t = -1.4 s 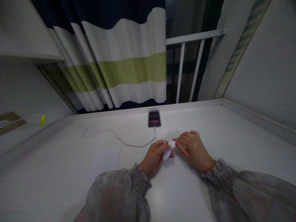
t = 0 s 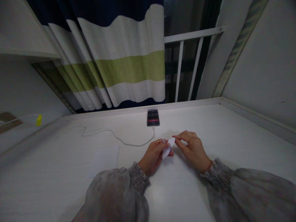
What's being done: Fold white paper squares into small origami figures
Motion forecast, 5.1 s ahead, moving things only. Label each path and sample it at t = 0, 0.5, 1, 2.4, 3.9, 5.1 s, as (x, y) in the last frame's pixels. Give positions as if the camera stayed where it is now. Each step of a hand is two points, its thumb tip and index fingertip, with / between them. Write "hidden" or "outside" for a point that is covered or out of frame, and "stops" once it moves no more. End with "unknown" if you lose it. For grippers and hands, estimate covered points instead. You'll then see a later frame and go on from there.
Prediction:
small white origami crane: (169, 147) (169, 147) (169, 146) (172, 154) (173, 148) (170, 137)
left hand: (171, 144)/(171, 145) (171, 145)/(171, 145) (170, 144)/(171, 144) (173, 152)/(169, 149) (171, 143)/(172, 152) (165, 139)/(160, 134)
right hand: (176, 139)/(171, 140) (173, 139)/(169, 138) (174, 138)/(170, 137) (178, 145)/(181, 155) (176, 145)/(181, 153) (172, 138)/(174, 146)

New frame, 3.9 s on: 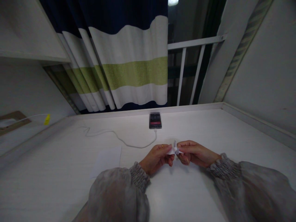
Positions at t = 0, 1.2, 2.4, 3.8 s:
small white origami crane: (175, 150) (172, 140) (172, 151) (184, 148)
left hand: (173, 146)/(173, 154) (167, 142)/(162, 137) (170, 146)/(169, 146) (174, 147)/(173, 150)
right hand: (178, 148)/(183, 155) (174, 141)/(175, 148) (175, 146)/(179, 149) (189, 149)/(189, 151)

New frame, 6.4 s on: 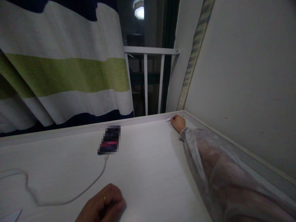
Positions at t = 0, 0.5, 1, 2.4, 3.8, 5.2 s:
white paper square: (9, 217) (9, 217) (9, 217) (9, 217) (37, 218) (132, 167)

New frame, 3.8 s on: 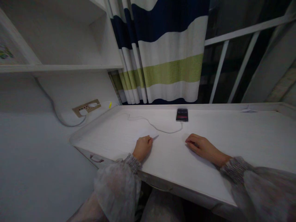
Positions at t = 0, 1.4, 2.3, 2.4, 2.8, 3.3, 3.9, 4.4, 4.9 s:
white paper square: (149, 139) (197, 136) (202, 140) (203, 140) (201, 143) (198, 141) (208, 153) (205, 148) (206, 148)
left hand: (151, 138)/(152, 141) (191, 128)/(191, 127) (196, 131)/(197, 131) (196, 132)/(197, 132) (192, 127)/(192, 130) (193, 130)/(189, 127) (203, 139)/(197, 130) (200, 133)/(198, 134) (200, 133)/(198, 134)
right hand: (188, 143)/(186, 146) (206, 132)/(204, 134) (205, 132)/(200, 131) (206, 132)/(200, 130) (204, 136)/(199, 129) (206, 141)/(197, 128) (199, 138)/(200, 139) (202, 133)/(203, 134) (203, 133)/(204, 134)

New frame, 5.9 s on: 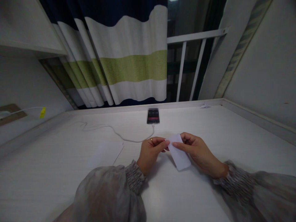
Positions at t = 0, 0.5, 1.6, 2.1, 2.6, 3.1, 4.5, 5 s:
white paper square: (179, 152) (178, 154) (178, 156) (174, 148) (174, 146) (174, 147) (175, 157) (174, 157)
left hand: (171, 142)/(169, 144) (171, 142)/(170, 145) (171, 142)/(169, 145) (164, 136)/(162, 139) (163, 136)/(161, 140) (163, 136)/(161, 141) (170, 141)/(169, 141) (171, 143)/(168, 144)
right hand: (173, 143)/(175, 143) (176, 137)/(175, 140) (177, 136)/(174, 141) (172, 141)/(170, 144) (170, 144)/(173, 148) (171, 145)/(173, 149) (171, 147)/(177, 154) (170, 149)/(177, 156)

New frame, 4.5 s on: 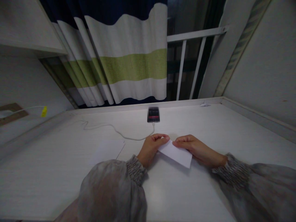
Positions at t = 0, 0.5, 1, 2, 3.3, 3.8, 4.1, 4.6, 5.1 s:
white paper square: (176, 153) (175, 153) (175, 155) (171, 148) (173, 151) stops
left hand: (170, 138)/(169, 138) (172, 140)/(169, 141) (174, 146)/(172, 144) (169, 140)/(167, 140) (167, 147)/(167, 148) (166, 147)/(167, 148) (168, 151)/(169, 146) (168, 159)/(171, 159) (168, 159)/(171, 158)
right hand: (171, 144)/(177, 151) (170, 145)/(177, 152) (170, 149)/(178, 154) (173, 142)/(175, 149) (177, 148)/(178, 150) (176, 148)/(179, 151) (176, 148)/(179, 151) (176, 148)/(178, 151) (178, 151)/(169, 148)

